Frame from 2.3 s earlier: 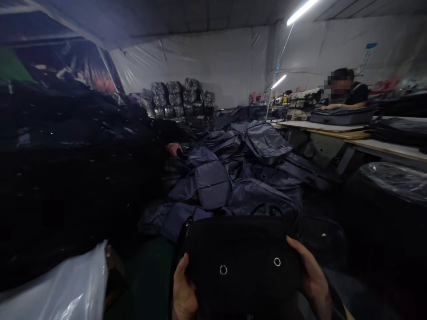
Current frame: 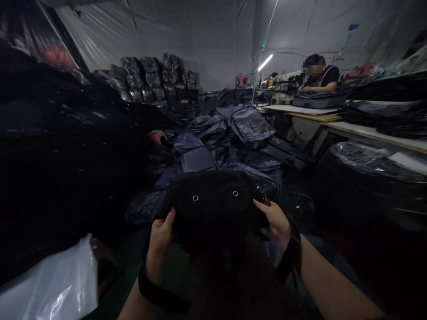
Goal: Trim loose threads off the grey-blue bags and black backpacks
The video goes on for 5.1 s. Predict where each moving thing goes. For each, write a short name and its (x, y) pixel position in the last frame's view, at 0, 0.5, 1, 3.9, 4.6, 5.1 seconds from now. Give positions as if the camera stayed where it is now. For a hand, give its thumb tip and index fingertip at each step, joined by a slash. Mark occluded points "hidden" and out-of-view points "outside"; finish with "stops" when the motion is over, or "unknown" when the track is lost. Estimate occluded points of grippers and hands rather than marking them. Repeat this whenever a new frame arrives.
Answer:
black backpack: (213, 218) (216, 220) (213, 218) (205, 236) (218, 250) (214, 250)
red-handled thread snips: (266, 204) (269, 207) (267, 206) hidden (285, 234) (309, 225)
left hand: (178, 212)/(176, 226) (184, 214)/(193, 212) (179, 213)/(191, 210) (247, 237)/(248, 249) (211, 236)/(208, 248) (124, 239)/(122, 246)
right hand: (253, 201)/(250, 201) (259, 208)/(252, 207) (254, 208)/(253, 202) unknown

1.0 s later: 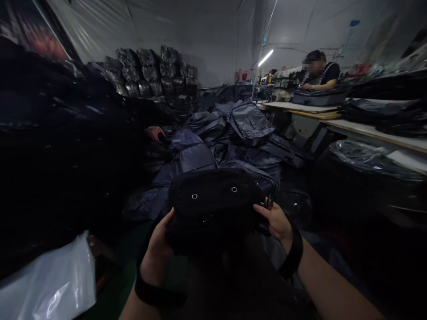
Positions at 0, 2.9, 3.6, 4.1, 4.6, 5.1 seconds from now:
black backpack: (212, 216) (205, 236) (218, 250) (214, 249) (190, 244) (201, 256)
red-handled thread snips: (268, 204) hidden (287, 233) (310, 223) hidden hidden
left hand: (178, 212)/(189, 209) (249, 237)/(250, 250) (211, 236)/(208, 248) (119, 239)/(117, 246) (113, 208)/(113, 230) (236, 173)/(225, 195)

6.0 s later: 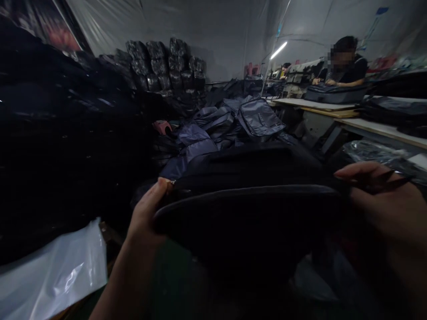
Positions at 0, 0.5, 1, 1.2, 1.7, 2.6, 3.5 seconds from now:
black backpack: (250, 227) (232, 245) (237, 236) (234, 232) (248, 231) (247, 228) (245, 219)
red-handled thread snips: (387, 180) (333, 173) (302, 168) (303, 170) hidden hidden (367, 133)
left hand: (166, 177)/(174, 186) (250, 165)/(244, 183) (172, 280)/(172, 294) (181, 258)/(180, 253) (222, 241)/(220, 238) (223, 241)/(223, 227) (201, 168)/(188, 150)
right hand: (331, 185)/(335, 174) (274, 189)/(267, 176) (283, 173)/(286, 170) (283, 174)/(282, 168) (253, 208)/(261, 210) (300, 163)/(300, 170) (333, 133)/(336, 153)

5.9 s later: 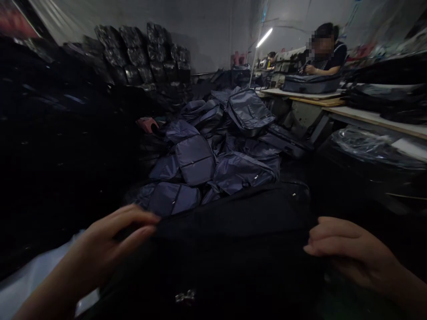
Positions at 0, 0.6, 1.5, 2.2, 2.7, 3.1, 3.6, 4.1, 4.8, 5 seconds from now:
black backpack: (223, 258) (224, 240) (224, 226) (227, 220) (225, 222) (224, 225) (226, 245) (230, 242) (237, 234) (232, 229)
red-handled thread snips: hidden hidden (269, 166) (272, 178) (261, 208) (259, 212) (267, 190) (278, 196) (251, 257) (244, 257)
left hand: (158, 228)/(161, 223) (225, 160)/(220, 158) (187, 168)/(184, 163) (199, 218)/(193, 210) (211, 249)/(204, 237) (199, 241)/(198, 234) (186, 227)/(179, 216) (182, 231)/(180, 220) (228, 214)/(224, 215) (223, 217)/(220, 214)
right hand: (323, 258)/(309, 252) (303, 199)/(296, 186) (255, 172)/(256, 174) (262, 171)/(262, 171) (253, 200)/(252, 203) (251, 212)/(251, 215) (261, 176)/(263, 190) (274, 179)/(275, 197) (242, 260)/(245, 264) (235, 265)/(235, 266)

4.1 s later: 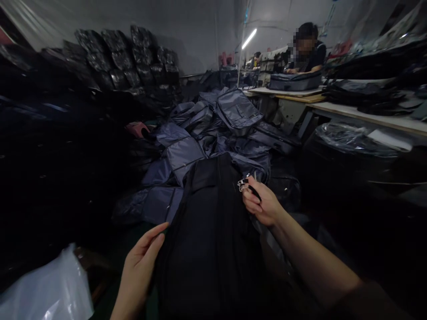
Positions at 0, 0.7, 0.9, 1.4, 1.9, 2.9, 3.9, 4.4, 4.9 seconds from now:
black backpack: (210, 240) (216, 232) (211, 228) (206, 235) (209, 239) (210, 243) (210, 242) (211, 240) (212, 239)
red-handled thread snips: (254, 192) (230, 253) (224, 253) (227, 227) (231, 229) (233, 255) (229, 252) (226, 241) (225, 238)
left hand: (163, 235)/(164, 224) (206, 214)/(205, 215) (200, 217)/(199, 214) (208, 222)/(211, 223) (212, 230)/(214, 235) (209, 228)/(205, 239) (208, 226)/(204, 237) (209, 226)/(206, 237) (210, 224)/(207, 235)
right hand: (249, 177)/(252, 194) (220, 256)/(225, 260) (214, 262)/(215, 263) (214, 231)/(222, 234) (217, 232)/(224, 237) (218, 238)/(226, 251) (217, 239)/(222, 248) (218, 236)/(224, 245) (219, 232)/(224, 244)

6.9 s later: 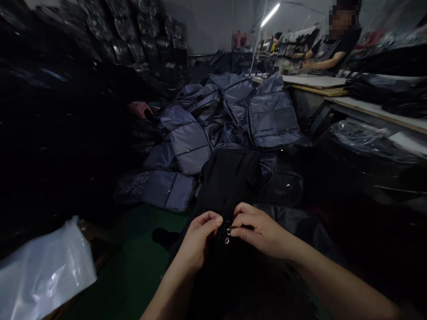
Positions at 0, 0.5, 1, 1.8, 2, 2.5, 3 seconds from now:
red-handled thread snips: (247, 238) (249, 235) (248, 249) (247, 248) (247, 247) (246, 244) (252, 250)
right hand: (233, 234)/(235, 236) (242, 222)/(243, 230) (234, 227)/(241, 239) (234, 233)/(240, 241) (234, 233)/(240, 241) (234, 236)/(237, 242) (238, 234)/(246, 243)

